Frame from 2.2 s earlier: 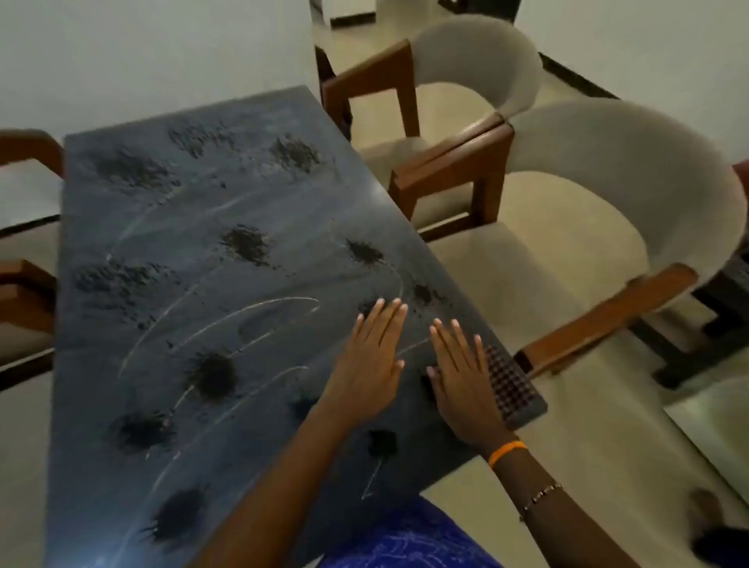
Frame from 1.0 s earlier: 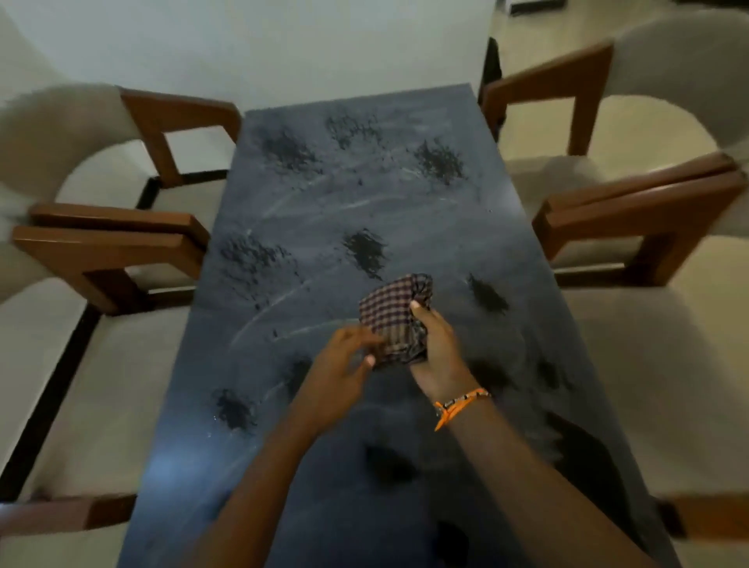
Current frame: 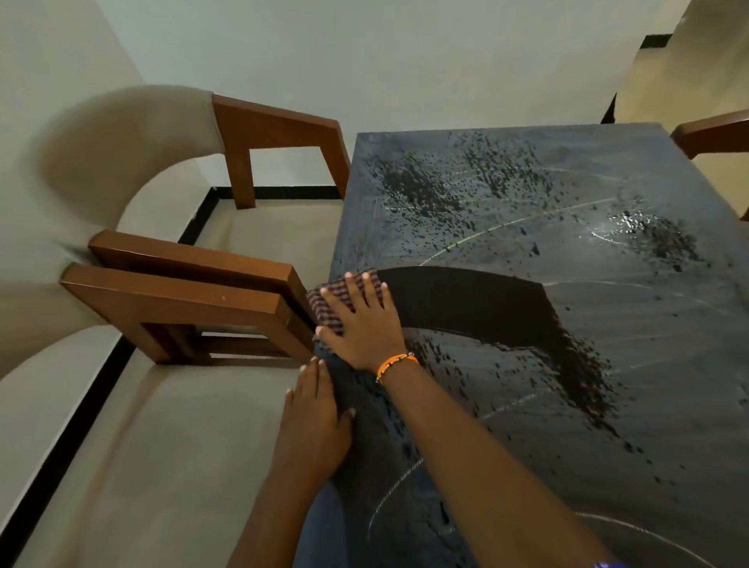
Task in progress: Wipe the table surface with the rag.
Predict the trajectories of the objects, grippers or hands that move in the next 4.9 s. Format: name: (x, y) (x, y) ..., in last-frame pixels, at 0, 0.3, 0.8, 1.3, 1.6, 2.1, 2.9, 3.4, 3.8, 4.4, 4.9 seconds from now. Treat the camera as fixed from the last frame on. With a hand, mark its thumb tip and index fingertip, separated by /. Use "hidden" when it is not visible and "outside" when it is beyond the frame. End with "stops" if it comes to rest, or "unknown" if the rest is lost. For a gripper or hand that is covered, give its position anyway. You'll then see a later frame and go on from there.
checkered rag: (343, 301) (476, 289) (394, 260) (498, 271) (607, 277) (605, 306) (606, 266) outside outside (656, 364) (346, 340)
left hand: (353, 401)/(318, 349) (386, 385)/(351, 334) (385, 393)/(351, 338) (385, 393)/(352, 338) (386, 388)/(356, 333) (549, 386)/(516, 327) (627, 420)/(578, 336) (629, 416)/(582, 335) (636, 414)/(584, 340) (520, 431)/(486, 370) (278, 454)/(260, 410)
right hand: (321, 331)/(327, 289) (460, 302)/(464, 263) (362, 273)/(389, 241) (480, 286)/(495, 250) (573, 284)/(596, 256) (557, 331)/(554, 288) (544, 285)/(540, 250) (720, 269)/(726, 237) outside (575, 363)/(592, 315) (309, 357)/(319, 311)

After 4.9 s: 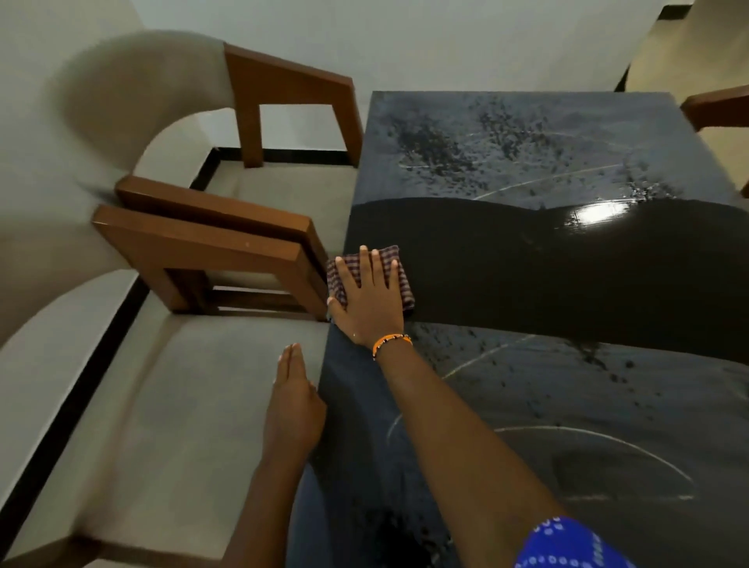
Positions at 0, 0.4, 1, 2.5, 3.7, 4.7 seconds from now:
checkered rag: (369, 280) (424, 308) (390, 323) (605, 385) outside outside
left hand: (305, 379)/(287, 342) (321, 379)/(324, 346) (299, 408)/(315, 363) (515, 448)/(469, 384) (723, 496)/(656, 396) outside/(710, 410)
right hand: (331, 298)/(340, 258) (391, 330)/(394, 284) (353, 339)/(366, 293) (570, 403)/(569, 354) (731, 351)/(740, 310) outside

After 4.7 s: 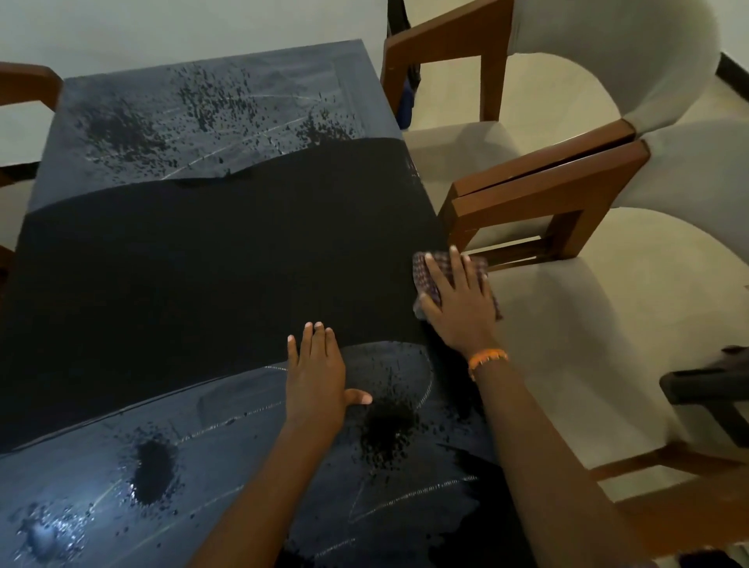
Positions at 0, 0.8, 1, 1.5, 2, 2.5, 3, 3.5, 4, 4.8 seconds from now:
checkered rag: (453, 285) (476, 342) (481, 358) (271, 376) (10, 450) outside outside (256, 436) outside (340, 476)
left hand: (371, 388)/(325, 318) (373, 387)/(327, 319) (371, 391)/(321, 327) (165, 446)/(137, 399) outside outside outside outside outside outside/(72, 517)
right hand: (423, 292)/(433, 255) (448, 356)/(456, 312) (445, 367)/(457, 321) (231, 401)/(239, 346) outside outside outside (219, 446)/(244, 396) outside (301, 479)/(328, 429)

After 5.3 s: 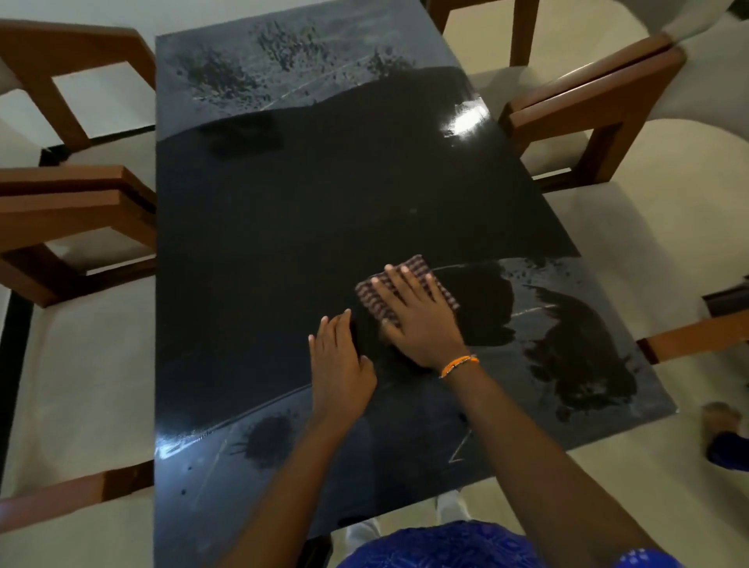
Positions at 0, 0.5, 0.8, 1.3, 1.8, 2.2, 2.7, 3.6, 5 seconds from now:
checkered rag: (405, 294) (534, 254) (336, 251) (451, 201) (568, 266) (508, 312) (499, 316) (186, 397) (389, 421)
left hand: (359, 353)/(340, 306) (406, 338)/(385, 295) (352, 339)/(328, 298) (376, 325)/(353, 286) (469, 374)/(433, 302) (456, 403)/(419, 365) (417, 425)/(400, 393) (153, 556)/(127, 532) outside/(178, 547)
right hand: (387, 321)/(378, 280) (497, 259)/(520, 224) (316, 276)/(311, 238) (429, 216)/(427, 182) (538, 277)/(545, 240) (479, 334)/(482, 289) (475, 342)/(473, 295) (157, 443)/(154, 390) (353, 442)/(367, 386)

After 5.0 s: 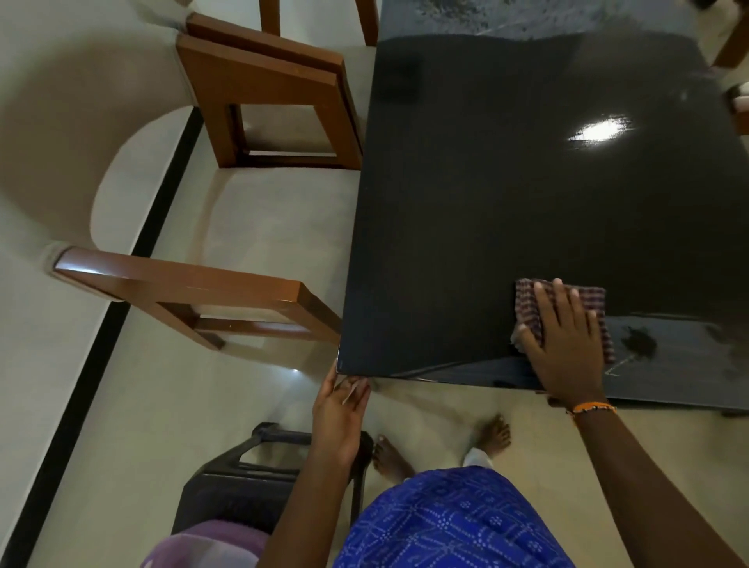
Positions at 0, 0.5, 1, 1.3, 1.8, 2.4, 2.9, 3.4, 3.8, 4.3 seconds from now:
checkered rag: (562, 319) (366, 336) (517, 349) (665, 368) (520, 356) outside (575, 315) outside (608, 282) outside
left hand: (350, 382)/(340, 359) (355, 391)/(367, 375) (421, 402)/(422, 376) (457, 405)/(469, 383) (491, 400)/(503, 385) (551, 410)/(567, 391) (563, 419)/(566, 394) (592, 419)/(606, 396) (636, 430)/(637, 399) (671, 430)/(684, 410)
right hand: (522, 325)/(541, 288) (335, 370)/(337, 319) (494, 380)/(482, 330) (625, 376)/(636, 332) (487, 384)/(490, 339) (736, 379)/outside (551, 338)/(541, 300) (748, 320)/outside (582, 305)/(573, 266) outside

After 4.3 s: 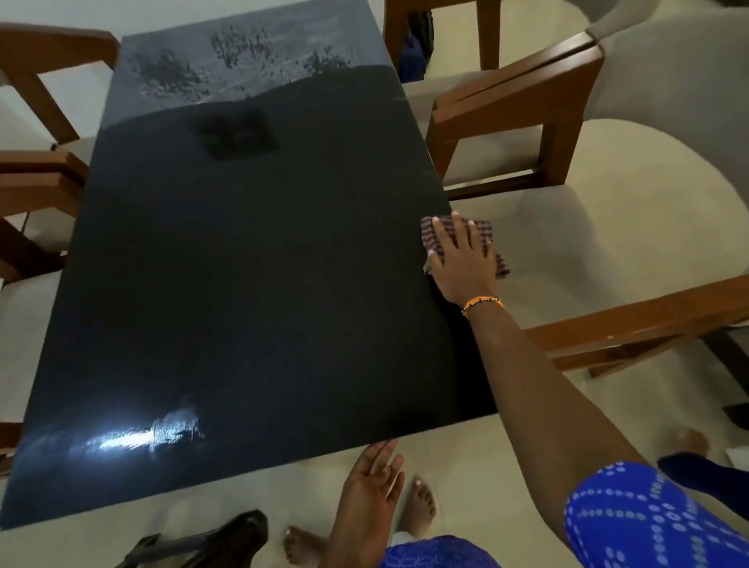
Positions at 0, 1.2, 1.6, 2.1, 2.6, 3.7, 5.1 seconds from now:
checkered rag: (462, 245) (466, 416) (294, 442) (21, 502) (57, 486) (522, 388) (105, 412)
left hand: (387, 468)/(392, 443) (362, 490)/(379, 472) (247, 533)/(260, 511) outside outside/(99, 559) (376, 498)/(392, 485) outside/(16, 542)
right hand: (432, 251)/(440, 218) (422, 455)/(450, 392) (283, 493)/(266, 437) outside (27, 538)/(19, 470) (521, 414)/(529, 370) (78, 456)/(87, 395)

